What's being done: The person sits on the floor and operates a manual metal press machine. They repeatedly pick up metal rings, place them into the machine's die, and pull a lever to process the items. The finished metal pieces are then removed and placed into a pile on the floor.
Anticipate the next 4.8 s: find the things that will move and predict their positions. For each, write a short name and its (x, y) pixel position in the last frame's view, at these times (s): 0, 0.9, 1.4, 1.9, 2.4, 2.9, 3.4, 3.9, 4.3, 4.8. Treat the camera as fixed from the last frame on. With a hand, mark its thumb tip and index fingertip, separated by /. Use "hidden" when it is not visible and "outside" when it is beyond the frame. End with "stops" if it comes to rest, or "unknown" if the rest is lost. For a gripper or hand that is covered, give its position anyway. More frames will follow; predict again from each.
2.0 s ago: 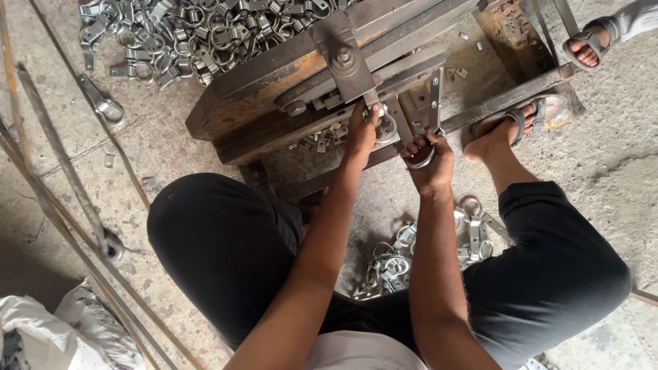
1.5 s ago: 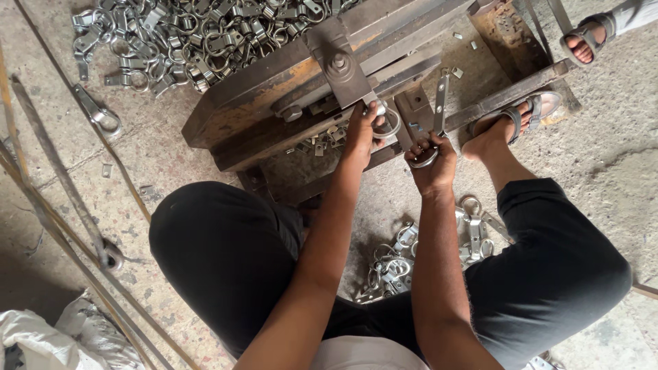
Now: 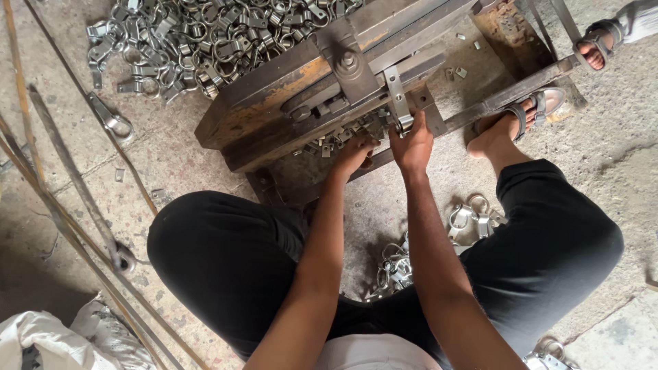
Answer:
steel ring with flat strap: (401, 108) (386, 117) (389, 125) (395, 123) (397, 121) (400, 121) (393, 129) (404, 117) (395, 112) (386, 115)
left hand: (378, 138)/(380, 145) (392, 120)/(393, 113) (395, 117)/(390, 121) (398, 114)/(394, 118) (400, 111)/(397, 119) (403, 113)/(399, 117) (399, 128)/(394, 125) (407, 118)/(407, 118) (397, 105)/(398, 104) (382, 102)/(385, 105)
right hand: (394, 124)/(409, 110) (379, 132)/(394, 103) (446, 201)/(479, 204) (418, 201)/(439, 197) (468, 159)/(458, 162) (407, 201)/(433, 183) (410, 191)/(416, 195) (405, 198)/(417, 194) (403, 200)/(416, 195) (400, 199)/(412, 194)

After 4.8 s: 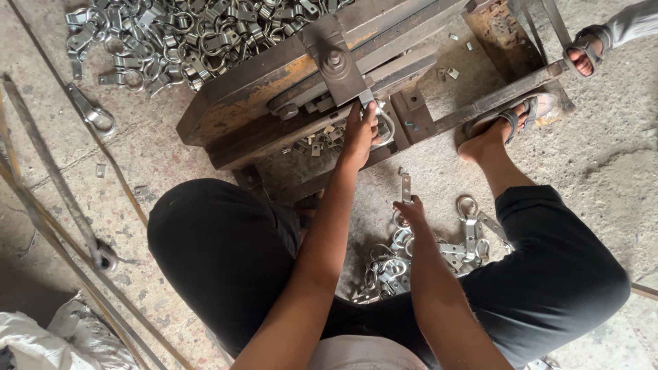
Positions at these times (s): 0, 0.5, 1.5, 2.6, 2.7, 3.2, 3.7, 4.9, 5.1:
steel ring with flat strap: (405, 198) (419, 193) (410, 165) (394, 109) (391, 109) (378, 118) (377, 118) (389, 116) (379, 115)
steel ring with flat strap: (470, 220) (470, 220) (470, 220) (470, 220) (470, 220) (470, 220) (470, 220) (454, 200) (430, 186)
left hand: (373, 102)/(376, 105) (374, 100)/(378, 103) (380, 104)/(380, 108) (388, 153)/(377, 150) (388, 145)/(376, 140) (371, 120)/(365, 147) (385, 123)/(384, 116) (393, 118)/(393, 114) (382, 110)/(382, 107)
right hand: (389, 199)/(402, 194) (411, 177)/(417, 180) (413, 156)/(406, 156) (388, 125)/(401, 109) (384, 128)/(400, 104) (369, 131)/(383, 105) (366, 150)/(386, 102) (434, 182)/(469, 189) (418, 179)/(451, 175)

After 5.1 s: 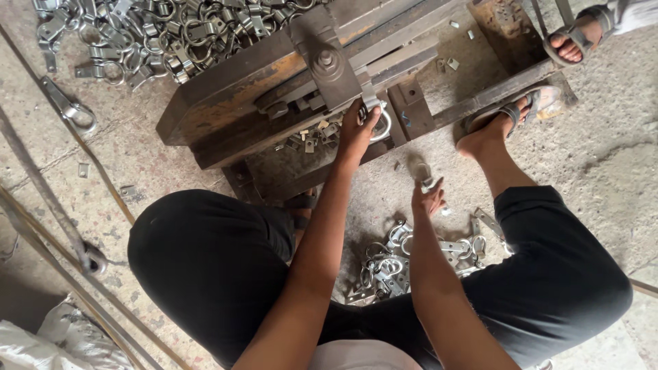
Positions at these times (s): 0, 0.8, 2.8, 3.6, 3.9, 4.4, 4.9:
steel ring with flat strap: (428, 183) (435, 189) (372, 116) (379, 111) (381, 114) (391, 114) (387, 102)
left hand: (379, 106)/(379, 102) (371, 104)/(368, 96) outside (269, 59)/(268, 62) (258, 67)/(257, 69) (258, 69)/(268, 61) (258, 63)/(262, 66)
right hand: (415, 174)/(448, 170) (442, 182)/(440, 186) (358, 129)/(375, 92) (363, 129)/(382, 94) (360, 137)/(384, 103) (374, 138)/(394, 115) (371, 121)/(390, 95)

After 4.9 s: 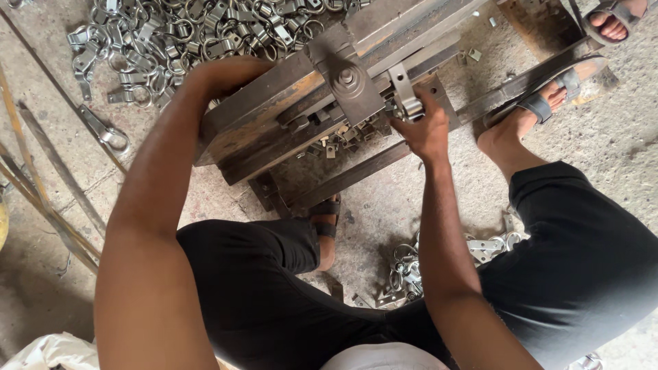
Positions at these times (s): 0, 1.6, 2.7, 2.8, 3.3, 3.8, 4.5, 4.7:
bunch of steel rings with straps: (407, 271) (407, 271) (407, 271) (407, 271) (451, 275) (453, 274) (448, 266) (434, 242)
left hand: (274, 72)/(278, 76) (445, 158)/(443, 167) (427, 269)/(415, 220) (429, 280)/(419, 226) (414, 294)/(427, 255) (419, 289)/(426, 262) (418, 271)/(425, 246) (415, 235)/(405, 212)
right hand: (390, 121)/(409, 92) (374, 114)/(393, 84) (480, 134)/(487, 124) (456, 170)/(483, 167) (482, 229)/(516, 253) (477, 219)/(502, 236) (469, 216)/(474, 230) (464, 207)/(450, 218)

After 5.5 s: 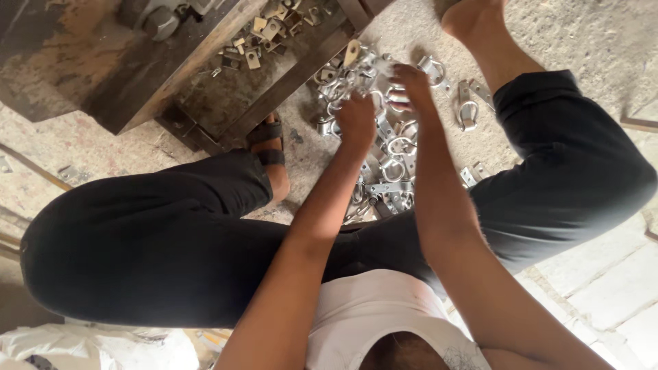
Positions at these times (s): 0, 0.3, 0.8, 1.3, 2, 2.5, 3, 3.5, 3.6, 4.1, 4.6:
bunch of steel rings with straps: (375, 118) (363, 104) stops
steel ring with flat strap: (466, 107) (466, 107) (466, 107) (466, 107) (466, 107) (466, 107) (466, 107) (455, 109) (445, 108) hidden hidden
steel ring with flat strap: hidden hidden hidden hidden (377, 106) (340, 70) (339, 82) (339, 82) (339, 82) hidden hidden
left hand: (364, 121)/(358, 100) (383, 201)/(381, 179) (397, 186)/(383, 185) (409, 180)/(394, 179) (386, 123)/(379, 120) (344, 106)/(336, 85) (375, 188)/(409, 184) (374, 195)/(394, 192) (380, 195)/(394, 189) (381, 157)/(377, 146) (370, 200)/(372, 189)
right hand: (390, 70)/(389, 65) (427, 117)/(453, 134) (422, 136)/(420, 159) (405, 130)/(407, 151) (381, 79)/(377, 88) (390, 94)/(398, 83) (438, 75)/(470, 48) (438, 118)/(452, 115) (432, 116)/(440, 117) (375, 101)/(378, 84) (386, 191)/(388, 189)

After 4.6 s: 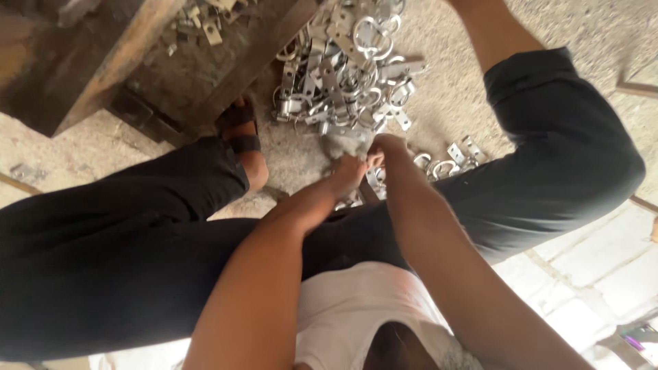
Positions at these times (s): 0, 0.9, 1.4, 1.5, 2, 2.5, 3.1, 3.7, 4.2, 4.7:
steel ring with flat strap: hidden hidden hidden (305, 26) outside outside outside outside outside outside
steel ring with flat strap: hidden hidden hidden (386, 7) (394, 0) (293, 18) (270, 35) (283, 36) (276, 39) (286, 36)
left hand: (357, 178)/(359, 167) (344, 143)/(342, 135) (313, 67)/(301, 56) (311, 56)/(298, 43) outside (301, 13)/outside (248, 9)/(243, 3) (285, 1)/outside (265, 1)/(225, 1) outside/(248, 7)
right hand: (373, 169)/(375, 167) (366, 22)/outside (335, 10)/outside (332, 9)/outside outside outside outside outside (257, 0)/outside (260, 14)/outside

